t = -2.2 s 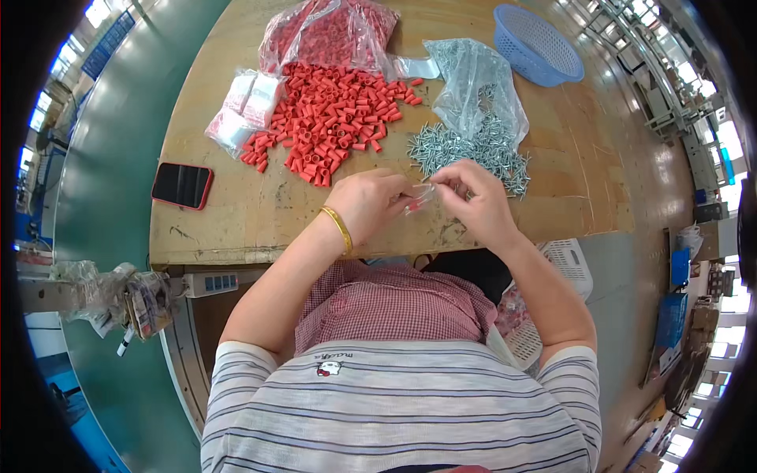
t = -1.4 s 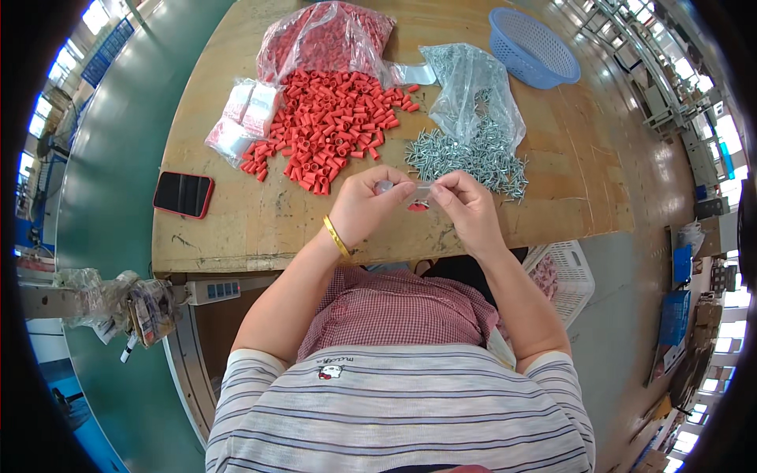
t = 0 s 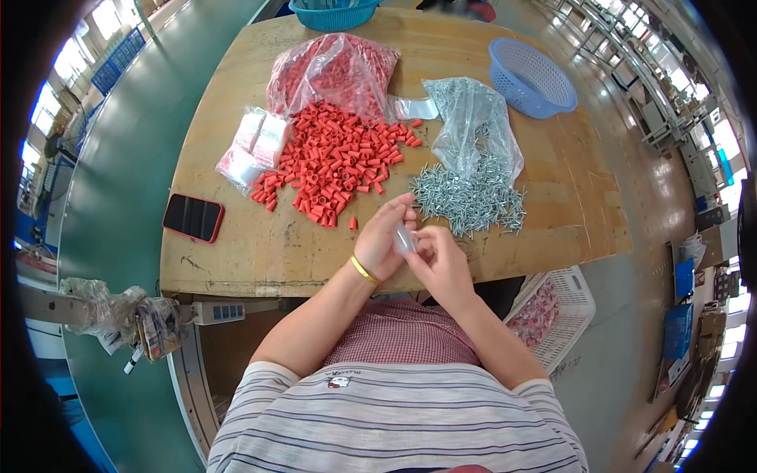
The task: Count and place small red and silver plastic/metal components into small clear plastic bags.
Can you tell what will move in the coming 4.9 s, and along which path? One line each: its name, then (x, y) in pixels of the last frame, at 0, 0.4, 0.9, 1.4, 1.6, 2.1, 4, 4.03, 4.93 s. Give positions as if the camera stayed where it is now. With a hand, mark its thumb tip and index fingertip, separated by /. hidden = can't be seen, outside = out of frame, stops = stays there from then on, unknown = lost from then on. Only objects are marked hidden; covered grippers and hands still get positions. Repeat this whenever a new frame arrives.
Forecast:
small clear zip bag: (406, 240) (430, 213) (420, 225) (414, 240) (411, 237) (412, 235) (407, 231) (407, 231) (421, 236)
small bundle of empty clear bags: (400, 240) (387, 231) (391, 221) (386, 228) (382, 226) hidden (391, 239) (392, 240) hidden
left hand: (403, 208)/(413, 198) (390, 205)/(391, 192) (410, 219)/(411, 216) (411, 231)/(409, 226) (406, 227)/(402, 226) (401, 226)/(402, 226) (398, 236)/(405, 229) (397, 236)/(406, 229) (407, 248)/(408, 241)
right hand: (410, 255)/(421, 237) (435, 219)/(437, 218) (438, 226)/(437, 225) (424, 224)/(423, 223) (422, 224)/(420, 222) (424, 224)/(421, 220) (416, 236)/(422, 232) (417, 236)/(423, 232) (467, 241)/(464, 233)

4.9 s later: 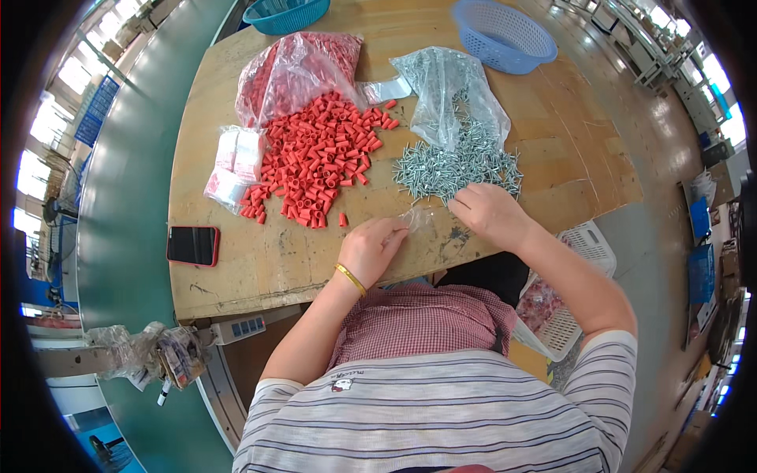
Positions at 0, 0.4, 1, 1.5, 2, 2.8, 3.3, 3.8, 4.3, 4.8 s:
small clear zip bag: (416, 219) (415, 217) (430, 217) (420, 216) (426, 246) (423, 237) (415, 230) (423, 223) (417, 223) (418, 211)
small bundle of empty clear bags: hidden hidden hidden hidden (401, 256) (393, 247) (391, 238) (391, 232) (392, 224) (383, 210)
red plastic cap: (343, 219) (343, 219) (343, 219) hidden hidden hidden (406, 215) (421, 218) (411, 229) (414, 219)
left hand: (404, 234)/(403, 226) (402, 233)/(401, 224) (418, 223)/(416, 217) (407, 222)/(405, 217) (419, 256)/(419, 249) (411, 249)/(412, 241) (407, 238)/(403, 231) (415, 229)/(416, 220) (408, 222)/(412, 209) (406, 212)/(406, 211)
right hand: (466, 215)/(461, 208) (443, 197)/(444, 192) (435, 206)/(436, 199) (434, 196)/(429, 188) (365, 220)/(352, 213) (376, 183)/(376, 179) (418, 217)/(414, 208) (426, 200)/(418, 197) (435, 215)/(434, 208) (436, 207)/(434, 208)

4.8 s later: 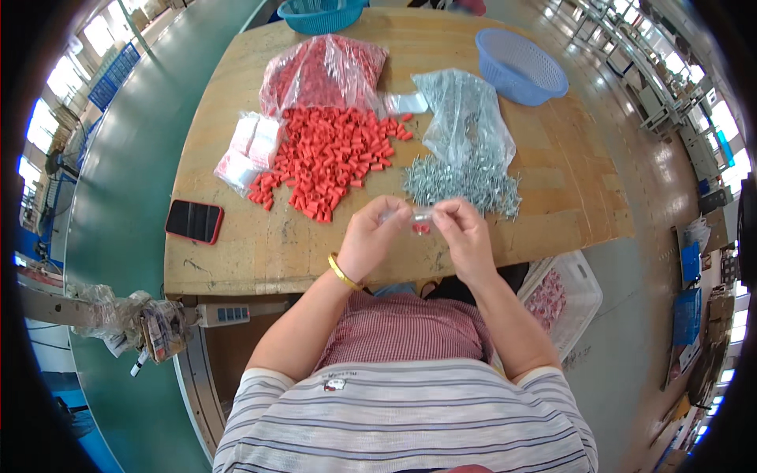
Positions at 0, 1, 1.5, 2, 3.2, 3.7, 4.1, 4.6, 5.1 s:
small clear zip bag: (421, 222) (483, 277) hidden hidden hidden hidden hidden hidden hidden
small clear zip bag: hidden hidden hidden (403, 216) (395, 233) (400, 233) (399, 232) (411, 218) (410, 222)
small bundle of empty clear bags: (388, 216) (410, 225) (395, 223) (382, 208) (373, 222) (375, 218) (377, 225) (381, 222) (389, 226)
left hand: (409, 222)/(409, 221) (425, 234)/(434, 224) (404, 206)/(412, 189) (395, 208)/(397, 194) (387, 224)/(389, 227) (398, 220)/(394, 223) (394, 228)/(394, 230) (402, 223)/(398, 220) (406, 226)/(403, 221)
right hand: (438, 220)/(436, 221) (497, 269)/(496, 270) (426, 244)/(429, 237) (408, 220)/(407, 216) (409, 221)/(409, 220) (411, 219)/(409, 219) (408, 221)/(406, 218) (418, 223)/(424, 219) (414, 226)/(418, 224)

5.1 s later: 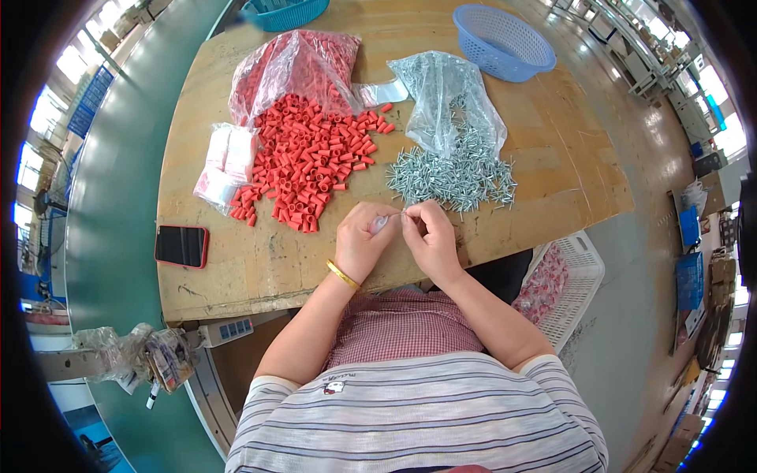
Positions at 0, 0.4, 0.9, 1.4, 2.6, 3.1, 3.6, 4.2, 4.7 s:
small bundle of empty clear bags: (378, 223) (388, 224) (382, 223) (390, 224) (379, 222) (384, 239) (386, 231) (392, 231) (401, 233)
silver screw: hidden hidden hidden hidden hidden hidden hidden (433, 186) (419, 208)
left hand: (397, 221)/(394, 216) (398, 222)/(392, 218) (398, 220)/(395, 214) (399, 225)/(393, 216) (396, 225)/(393, 217) (398, 237)/(402, 226) (396, 231)/(395, 223) (400, 228)/(399, 223) (402, 231)/(407, 218)
right hand: (405, 221)/(409, 218) (406, 224)/(410, 222) (405, 224)/(408, 219) (407, 227)/(410, 223) (413, 220)/(412, 222) (418, 213)/(418, 214) (426, 188)/(424, 179) (438, 180)/(434, 182) (429, 211)/(431, 211)

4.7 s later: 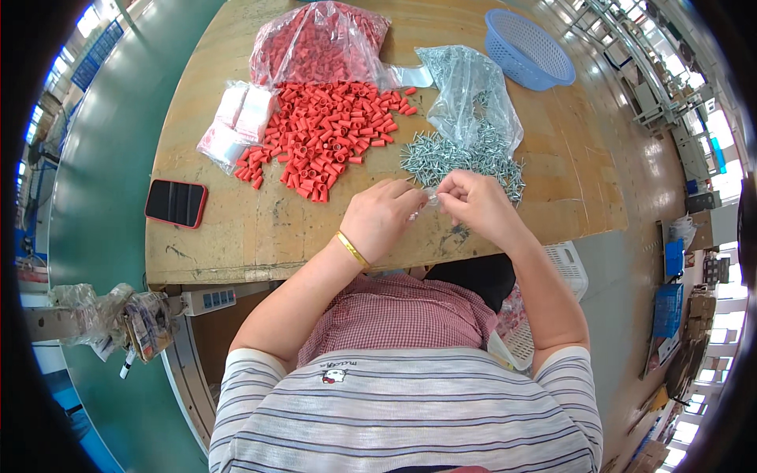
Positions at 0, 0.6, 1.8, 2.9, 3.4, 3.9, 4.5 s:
small bundle of empty clear bags: (413, 215) (397, 218) (393, 210) (403, 210) (405, 210) (385, 196) (388, 194)
red plastic cap: hidden hidden hidden (418, 193) (413, 202) (418, 206) (422, 208)
red plastic cap: hidden hidden hidden (420, 174) (419, 190) (428, 205) (431, 209)
left hand: (414, 213)/(422, 200) (402, 218)/(407, 210) (401, 209)/(406, 200) (406, 211)/(409, 200) (407, 209)/(412, 196) (406, 199)/(409, 185) (412, 198)/(411, 198)
right hand: (443, 197)/(445, 197) (443, 192)/(444, 188) (388, 146)/(385, 140) (428, 181)/(427, 169) (432, 197)/(427, 185) (436, 195)/(433, 188) (442, 192)/(440, 197)

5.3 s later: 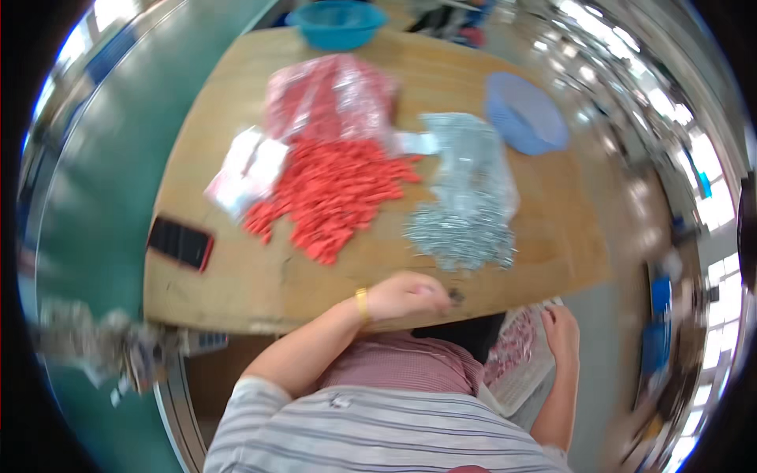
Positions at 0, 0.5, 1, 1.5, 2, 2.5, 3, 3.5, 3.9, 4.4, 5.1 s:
small clear zip bag: hidden hidden hidden hidden hidden (397, 270) (413, 270) (406, 271) (409, 272) (401, 266) (396, 272)
small bundle of empty clear bags: (408, 312) (426, 338) (427, 344) (419, 335) (397, 297) (376, 261) (382, 262) (381, 266) (379, 264) (366, 265) (373, 270)
pack of small zip bags: (231, 195) (219, 210) (236, 226) stops
left hand: (437, 307)/(441, 310) (433, 360)/(440, 361) (434, 361)/(444, 359) (428, 355)/(435, 357) (372, 238)/(386, 237) (392, 262)/(392, 256) (402, 266)/(405, 261) (404, 268)/(404, 267) (401, 268)/(398, 266) (391, 271)/(387, 272) (391, 272)/(389, 268)
right hand: (536, 316)/(538, 312) (250, 271)/(236, 248) (306, 245)/(298, 234) (320, 263)/(306, 248) (397, 255)/(397, 250) (408, 262)/(405, 260) (425, 260)/(424, 256) (419, 262)/(413, 262) (419, 262)/(411, 259) (412, 268)/(416, 265) (401, 277)/(405, 273)

